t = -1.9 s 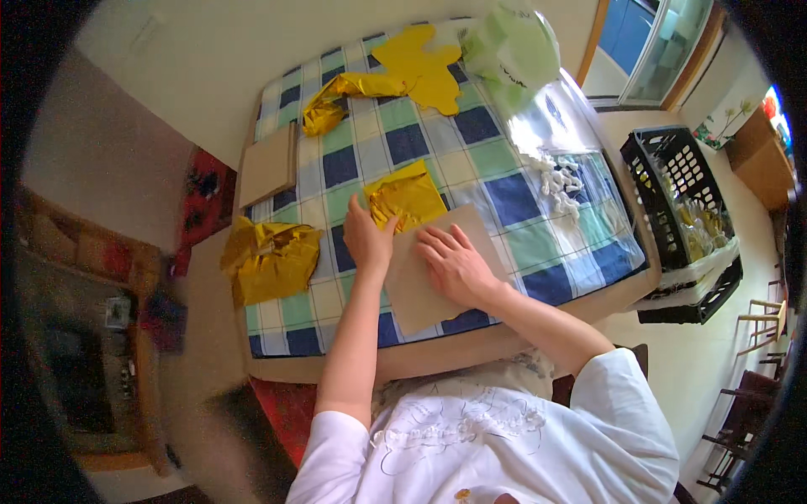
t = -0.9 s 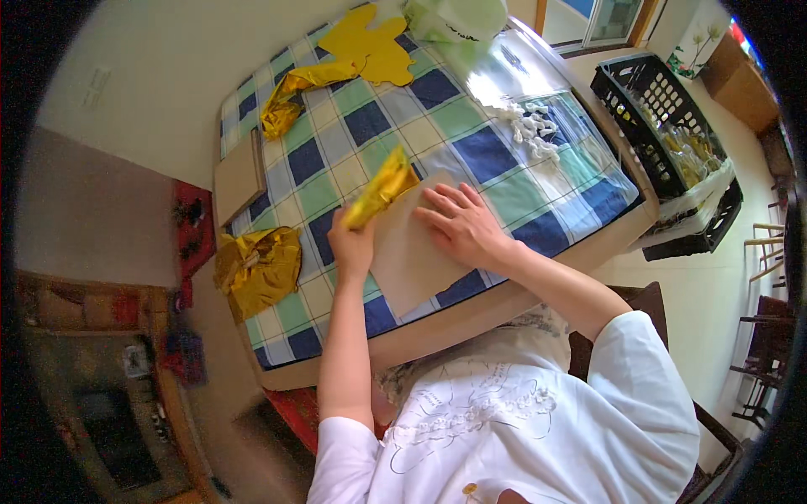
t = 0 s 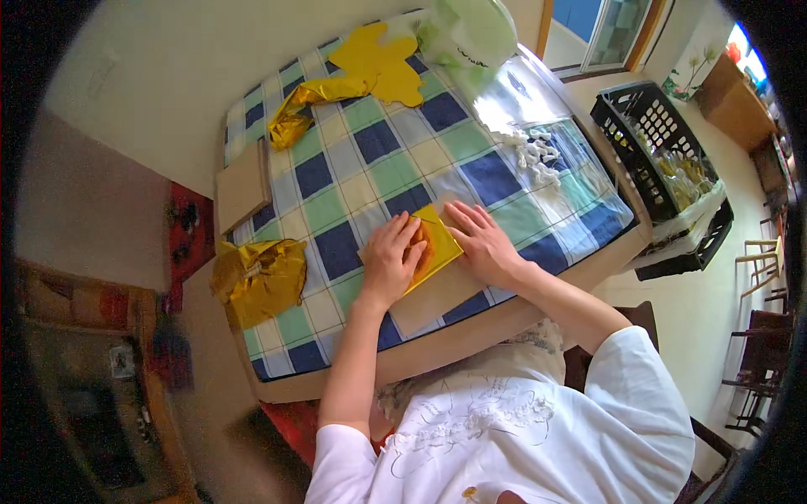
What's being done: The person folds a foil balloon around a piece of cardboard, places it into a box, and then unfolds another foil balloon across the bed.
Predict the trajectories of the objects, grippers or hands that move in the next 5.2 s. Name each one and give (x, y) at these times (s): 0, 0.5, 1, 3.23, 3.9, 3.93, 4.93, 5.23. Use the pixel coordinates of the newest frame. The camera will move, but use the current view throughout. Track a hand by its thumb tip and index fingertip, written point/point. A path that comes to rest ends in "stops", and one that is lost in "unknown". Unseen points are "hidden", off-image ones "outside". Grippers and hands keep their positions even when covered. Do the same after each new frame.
folded gold foil balloon: (426, 247) (420, 246) (419, 260) (418, 253) (416, 247) (416, 249) (424, 257) (433, 263)
brown cardboard sheet: (431, 283) (431, 282) (429, 287) (441, 279) (433, 281) (432, 282) (432, 276) (445, 273)
left hand: (421, 244)/(416, 220) (438, 267)/(435, 239) (393, 262)/(386, 247) (378, 268)/(368, 263) (370, 249)/(365, 251) (371, 250)/(366, 251) (425, 256)/(417, 227) (426, 258)/(421, 227)
right hand: (458, 249)/(446, 224) (462, 241)/(448, 221) (413, 237)/(403, 223) (434, 280)/(418, 260) (430, 274)/(409, 254) (429, 273)/(408, 253) (443, 291)/(428, 271) (460, 215)/(462, 205)

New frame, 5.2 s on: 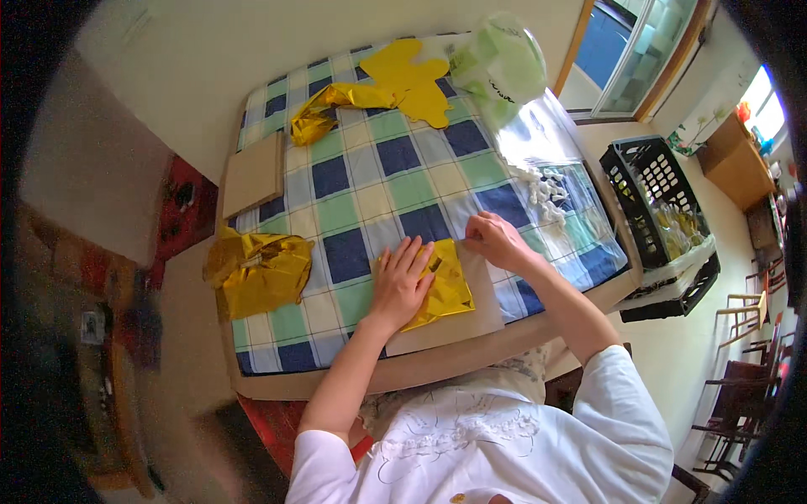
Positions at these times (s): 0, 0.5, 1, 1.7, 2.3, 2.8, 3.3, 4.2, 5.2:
folded gold foil balloon: (436, 282) (427, 272) (426, 271) (424, 271) (427, 275) (434, 276) stops
left hand: (430, 277)/(430, 246) (452, 308)/(456, 272) (432, 310)/(445, 286) (451, 291)/(449, 258) (429, 284)/(405, 248) (427, 266)/(420, 237) unknown
right hand: (468, 240)/(471, 231) (462, 229)/(467, 226) (460, 227)/(465, 224) (459, 230)/(463, 225) (450, 257)/(440, 228) (453, 257)/(443, 227) (458, 323)/(445, 296) (448, 267)/(442, 236) (512, 142)/(514, 143)

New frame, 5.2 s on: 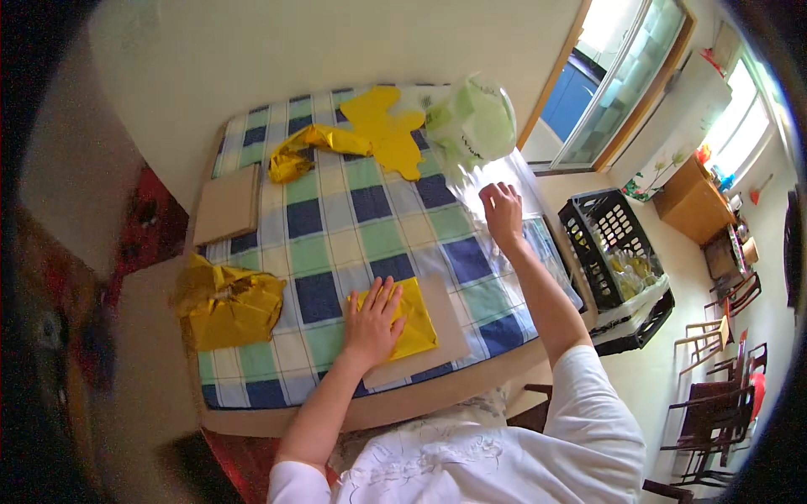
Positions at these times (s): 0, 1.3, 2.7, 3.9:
folded gold foil balloon: (403, 318) (403, 321) (438, 317) (420, 319)
brown cardboard sheet: (414, 330) (411, 334) (446, 327) (417, 336)
clear plastic bag with printed text: (485, 192) (394, 254) (364, 265) (396, 272)
left hand: (403, 319)/(398, 288) (403, 319)/(399, 285) (371, 285)/(368, 282) (418, 292)/(427, 271)
right hand: (482, 196)/(484, 198) (419, 298)/(428, 273) (468, 303)/(472, 287) (456, 303)/(458, 292)

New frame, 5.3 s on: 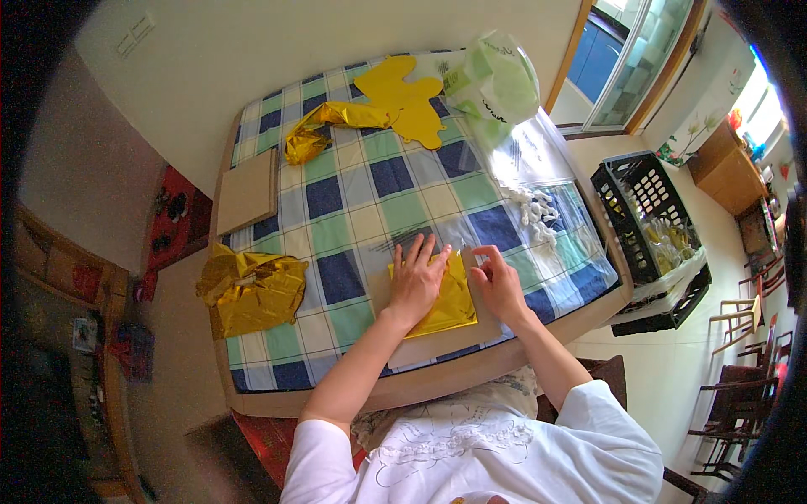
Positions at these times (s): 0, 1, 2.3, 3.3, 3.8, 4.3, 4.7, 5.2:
folded gold foil balloon: (444, 294) (435, 289) (426, 298) (422, 294) (420, 295) (424, 293) (411, 290) (411, 289)
brown cardboard sheet: (441, 311) (436, 312) (426, 316) (422, 312) stops
clear plastic bag with printed text: (416, 244) (411, 243) (399, 250) (395, 245) (392, 245) (394, 243) (390, 243) (388, 247)
left hand: (445, 268)/(448, 248) (442, 262)/(445, 237) (440, 260)/(440, 248) (433, 250)/(433, 243) (444, 248)/(442, 244) (420, 267)/(421, 246) (368, 281)/(364, 258) (368, 291)/(363, 269)
right hand: (476, 271)/(478, 254) (470, 272)/(472, 257) (461, 266)/(461, 254) (459, 267)/(460, 256) (457, 269)/(456, 259) (463, 277)/(463, 252) (458, 338)/(439, 300) (432, 340)/(411, 311)

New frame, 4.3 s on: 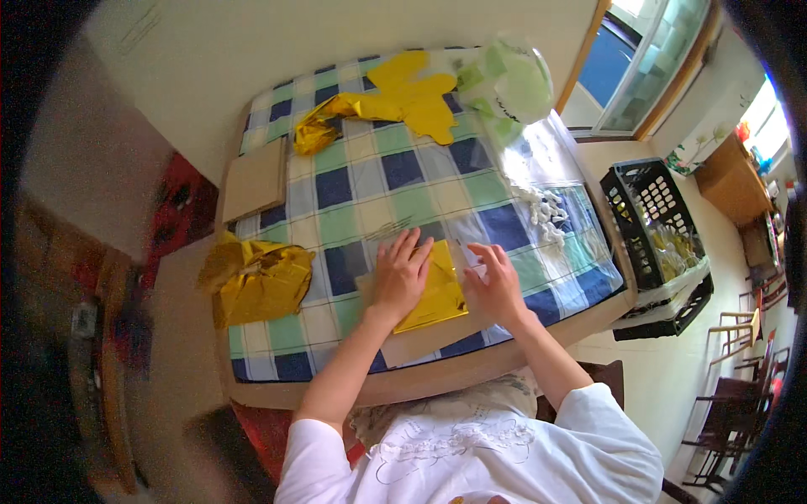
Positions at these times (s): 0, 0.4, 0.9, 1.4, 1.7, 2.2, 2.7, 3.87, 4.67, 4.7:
folded gold foil balloon: (431, 287) (419, 284) (419, 282) (417, 277) (413, 270) (420, 248) (420, 248) (422, 254) (421, 247) (420, 247)
brown cardboard sheet: (426, 306) (424, 305) (424, 304) (418, 298) (411, 287) (410, 263) (410, 260) (411, 265) (414, 258) (413, 258)
clear plastic bag with printed text: (403, 236) (399, 236) (397, 239) (398, 235) (394, 227) (405, 219) (403, 217) (411, 218) (405, 218) (404, 218)
left hand: (428, 261)/(430, 239) (375, 273)/(372, 249) (375, 283)/(371, 260) (370, 281)/(369, 258) (358, 276)/(351, 254) (370, 284)/(364, 265) (383, 276)/(370, 260) (353, 248)/(366, 247) (382, 248)/(388, 241) (381, 247)/(387, 240)
right hand: (470, 273)/(472, 247) (464, 334)/(446, 295) (437, 335)/(417, 305) (430, 346)/(410, 312) (429, 332)/(412, 307) (435, 292)/(423, 280) (441, 282)/(430, 273) (443, 293)/(432, 284) (450, 275)/(451, 279) (449, 276)/(451, 279)

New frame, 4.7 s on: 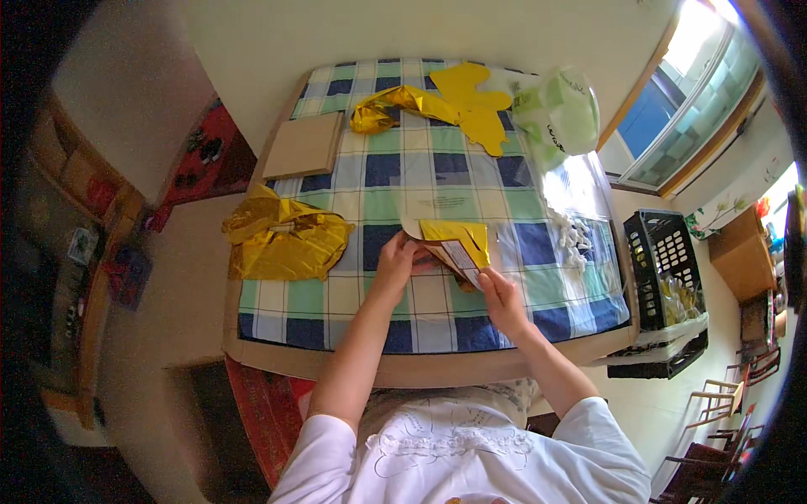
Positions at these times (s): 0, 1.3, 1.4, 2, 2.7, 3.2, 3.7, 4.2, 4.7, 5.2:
folded gold foil balloon: (456, 244) (448, 235) (442, 238) (446, 237) (450, 237) (448, 235) (448, 232) stops
brown cardboard sheet: (448, 253) (440, 245) (435, 247) (438, 250) (443, 253) (443, 250) (442, 238) (441, 246) (440, 248) (438, 241)
clear plastic bag with printed text: (446, 214) (437, 208) (431, 209) (433, 221) (443, 239) stops
left hand: (420, 236)/(425, 231) (432, 247)/(435, 242) (434, 246)/(438, 244) (463, 267)/(460, 251) (458, 315)/(456, 307) (462, 327)/(465, 305) (468, 317)/(471, 299) (461, 312)/(462, 288) stops
right hand: (479, 276)/(479, 280) (469, 284)/(446, 253) (466, 289)/(440, 257) (471, 289)/(447, 259) (461, 299)/(450, 278) (472, 286)/(467, 264) (472, 276)/(468, 264) (477, 283)/(470, 263) (470, 293)/(466, 263) (468, 279)/(464, 258)

